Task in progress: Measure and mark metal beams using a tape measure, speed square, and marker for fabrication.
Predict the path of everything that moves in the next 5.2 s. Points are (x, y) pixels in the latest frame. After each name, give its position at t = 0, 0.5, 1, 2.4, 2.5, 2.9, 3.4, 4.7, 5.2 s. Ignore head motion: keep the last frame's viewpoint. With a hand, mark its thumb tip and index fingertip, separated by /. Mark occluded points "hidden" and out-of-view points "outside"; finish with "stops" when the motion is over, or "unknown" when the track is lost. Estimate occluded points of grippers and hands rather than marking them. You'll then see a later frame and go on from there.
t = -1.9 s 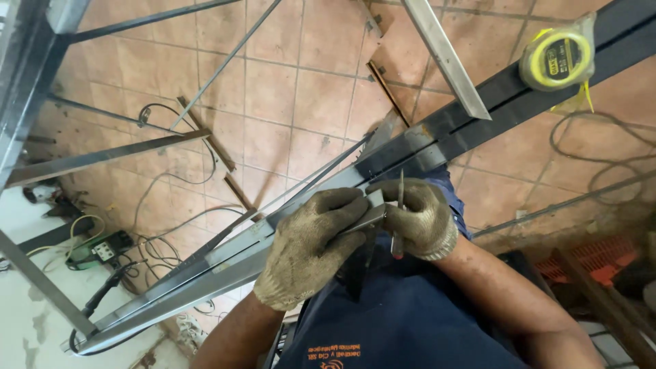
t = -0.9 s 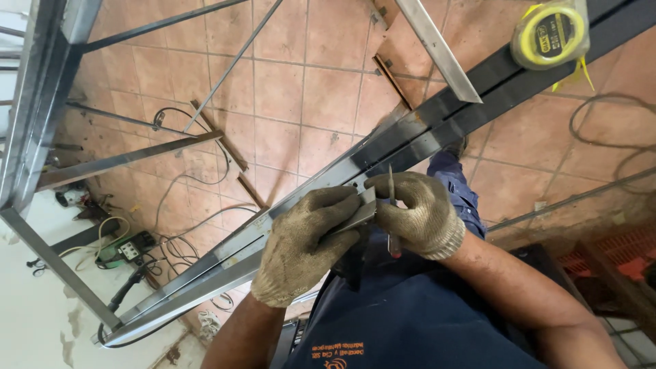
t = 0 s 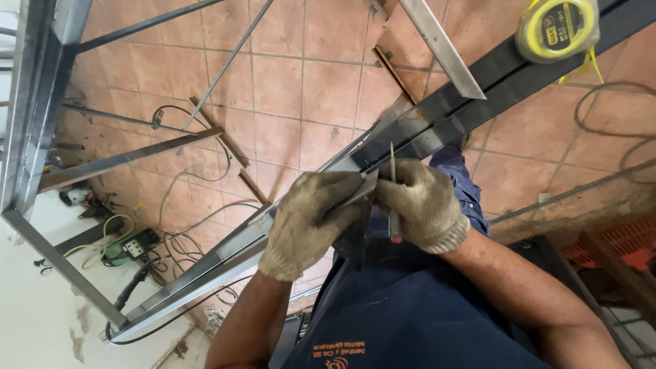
metal speed square: (355, 220) (356, 203) (354, 199) (352, 200) (351, 198) (353, 197) (339, 198) (390, 135) (400, 133)
red-capped metal scriber: (394, 195) (394, 178) (423, 212) (397, 212) (392, 206) (396, 240) (455, 200) (431, 165) (454, 161)
long silver square metal tube: (238, 264) (234, 260) (231, 267) (227, 265) (227, 262) (222, 262) (222, 272) (237, 259) (239, 252)
left hand: (365, 207)/(364, 181) (366, 178)/(369, 161) (359, 177)/(365, 156) (361, 173)/(368, 157) (361, 174)/(369, 161) (362, 174)/(370, 157) (336, 177)/(337, 160) (313, 233)/(297, 212) (300, 224)/(289, 211)
right hand: (367, 183)/(373, 188) (375, 180)/(378, 171) (408, 204)/(410, 185) (379, 200)/(379, 196) (374, 192)/(375, 186) (374, 210)/(374, 202) (430, 194)/(433, 178) (403, 151)/(409, 140) (407, 150)/(414, 139)

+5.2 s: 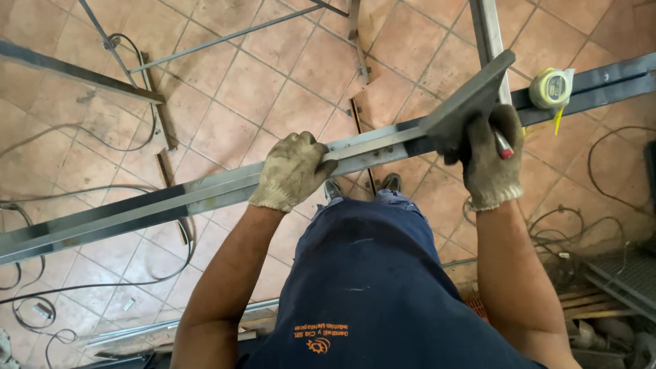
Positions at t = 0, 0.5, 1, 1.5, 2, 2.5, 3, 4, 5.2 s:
metal speed square: (466, 111) (422, 149) (390, 120) (387, 125) (393, 123) (397, 123) (396, 126) (403, 123) (400, 119)
red-capped metal scriber: (499, 138) (515, 124) (465, 122) (464, 129) (463, 147) (458, 152) (452, 156) (479, 143) (479, 121)
long silver square metal tube: (220, 192) (242, 185) (242, 185) (251, 188) (257, 184) (260, 183) (269, 180) (279, 169) (301, 149)
left hand: (335, 167)/(324, 155) (433, 170)/(415, 150) (414, 145)/(409, 138) (411, 149)/(407, 136) (414, 144)/(406, 134) (416, 139)/(407, 134) (412, 144)/(401, 141) (425, 139)/(408, 135) (421, 128)/(404, 135)
right hand: (468, 123)/(472, 119) (480, 125)/(476, 109) (452, 138)/(442, 121) (436, 142)/(433, 138) (443, 152)/(436, 150) (437, 159)/(428, 150) (439, 160)/(426, 141) (461, 152)/(445, 137) (463, 120)/(460, 119)

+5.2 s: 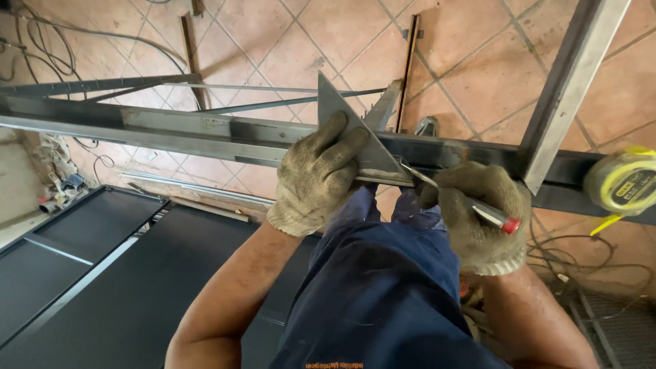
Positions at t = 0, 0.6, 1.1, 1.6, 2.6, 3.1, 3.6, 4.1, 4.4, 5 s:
metal speed square: (354, 144) (353, 145) (351, 148) (303, 191) (300, 135) (331, 167) (330, 180) (340, 185) (346, 184) (341, 141)
red-capped metal scriber: (459, 197) (466, 199) (486, 233) (458, 237) (404, 192) (400, 194) (397, 207) (390, 200) (402, 198) (442, 166)
long silver square metal tube: (200, 144) (196, 144) (194, 149) (175, 171) (125, 213) (135, 217) (123, 238) (134, 180) (143, 139) (115, 75)
left hand: (372, 173)/(353, 166) (361, 165)/(349, 171) (358, 163)/(349, 170) (330, 203)/(296, 208) (298, 150)/(286, 132) (324, 187)/(324, 173) (310, 173)/(324, 175) (336, 174)/(329, 152) (343, 165)/(346, 154) (330, 139)/(344, 125)
right hand: (439, 185)/(439, 179) (455, 186)/(447, 185) (463, 211)/(463, 218) (438, 220)/(441, 198) (404, 191)/(409, 171) (397, 192)/(408, 187) (390, 211)/(407, 201) (385, 202)/(402, 183) (383, 191)/(401, 174) (408, 166)/(425, 142)

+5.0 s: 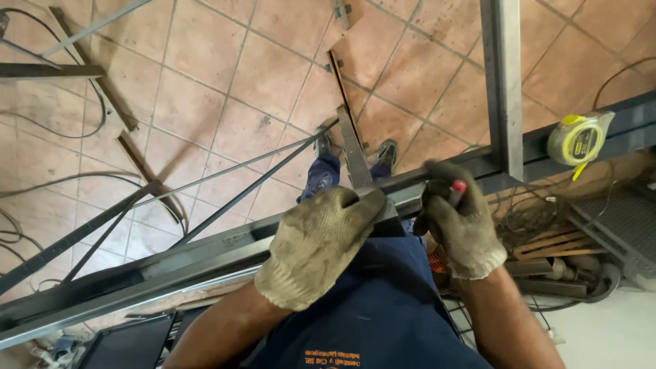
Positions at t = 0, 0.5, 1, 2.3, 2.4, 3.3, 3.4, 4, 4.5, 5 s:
metal speed square: (381, 217) (424, 211) (433, 237) (430, 234) (429, 233) (432, 236) (433, 236) (425, 226) (420, 214) (405, 232)
red-capped metal scriber: (455, 193) (479, 172) (489, 186) (490, 185) (490, 185) (483, 177) (482, 179) (463, 195) (521, 212) (535, 229)
long silver square metal tube: (210, 269) (284, 275) (431, 195) (208, 291) (210, 304) (218, 267) (219, 266) (220, 261) (235, 242) (235, 242)
left hand: (373, 221)/(376, 203) (407, 212)/(409, 187) (422, 228)/(411, 206) (435, 224)/(427, 221) (444, 233)/(435, 229) (444, 235)/(421, 221) (445, 232)/(420, 218) (427, 223)/(408, 199) (417, 198)/(405, 183) (392, 226)/(380, 203)
right hand: (429, 204)/(431, 180) (448, 174)/(443, 171) (460, 186)/(456, 187) (456, 186)/(461, 177) (460, 187)/(471, 199) (458, 188)/(458, 188) (458, 186)/(458, 186) (453, 214)/(445, 185) (494, 220)/(480, 214) (527, 233)/(519, 216)

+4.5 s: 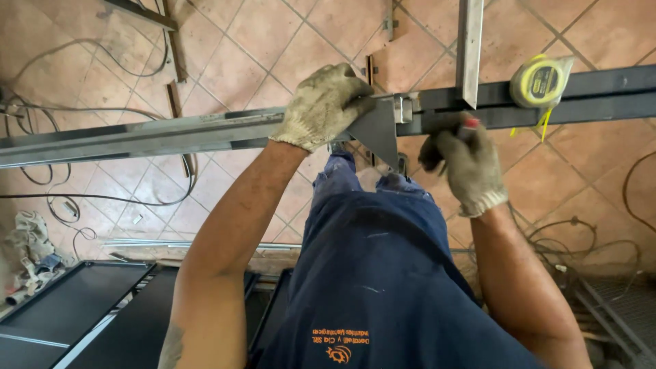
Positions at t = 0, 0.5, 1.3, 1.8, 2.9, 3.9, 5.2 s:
metal speed square: (375, 127) (342, 100) (373, 106) (377, 108) (379, 109) (381, 104) (373, 92)
red-capped metal scriber: (466, 128) (480, 157) (435, 141) (435, 153) (437, 152) (435, 152) (425, 190)
left hand: (373, 101)/(369, 95) (325, 72)/(322, 56) (369, 139)/(367, 105) (378, 142)/(374, 110) (372, 138)/(365, 129) (380, 144)/(376, 124) (364, 117)/(371, 108)
right hand: (438, 134)/(428, 128) (472, 160)/(467, 141) (442, 143)/(432, 134) (431, 150)/(429, 142) (436, 149)/(431, 143) (419, 149)/(427, 137) (413, 173)/(414, 182)

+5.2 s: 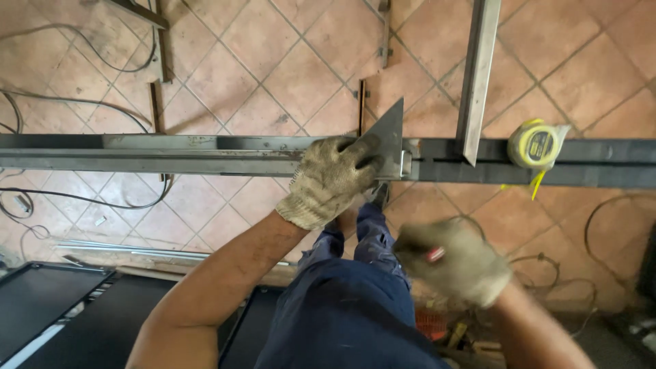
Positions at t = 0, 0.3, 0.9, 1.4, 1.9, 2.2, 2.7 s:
metal speed square: (381, 146) (381, 152) (375, 150) (470, 208) (526, 158) (517, 155) (563, 166)
red-capped metal scriber: (425, 254) (429, 207) (518, 244) (608, 150) outside (629, 132) (646, 161)
yellow tape measure: (535, 145) (535, 145) (535, 145) (547, 151) (590, 164) (596, 169) (618, 178)
left hand: (369, 168)/(378, 162) (378, 181)/(382, 165) (376, 177)/(364, 163) (459, 238)/(456, 217) (525, 184)/(514, 171) (511, 181)/(502, 180) (579, 204)/(565, 183)
right hand: (415, 234)/(415, 244) (420, 202)/(421, 185) (480, 220)/(488, 204) (532, 160)/(566, 156) (624, 188)/(640, 167) (584, 192)/(603, 156) (645, 179)/outside

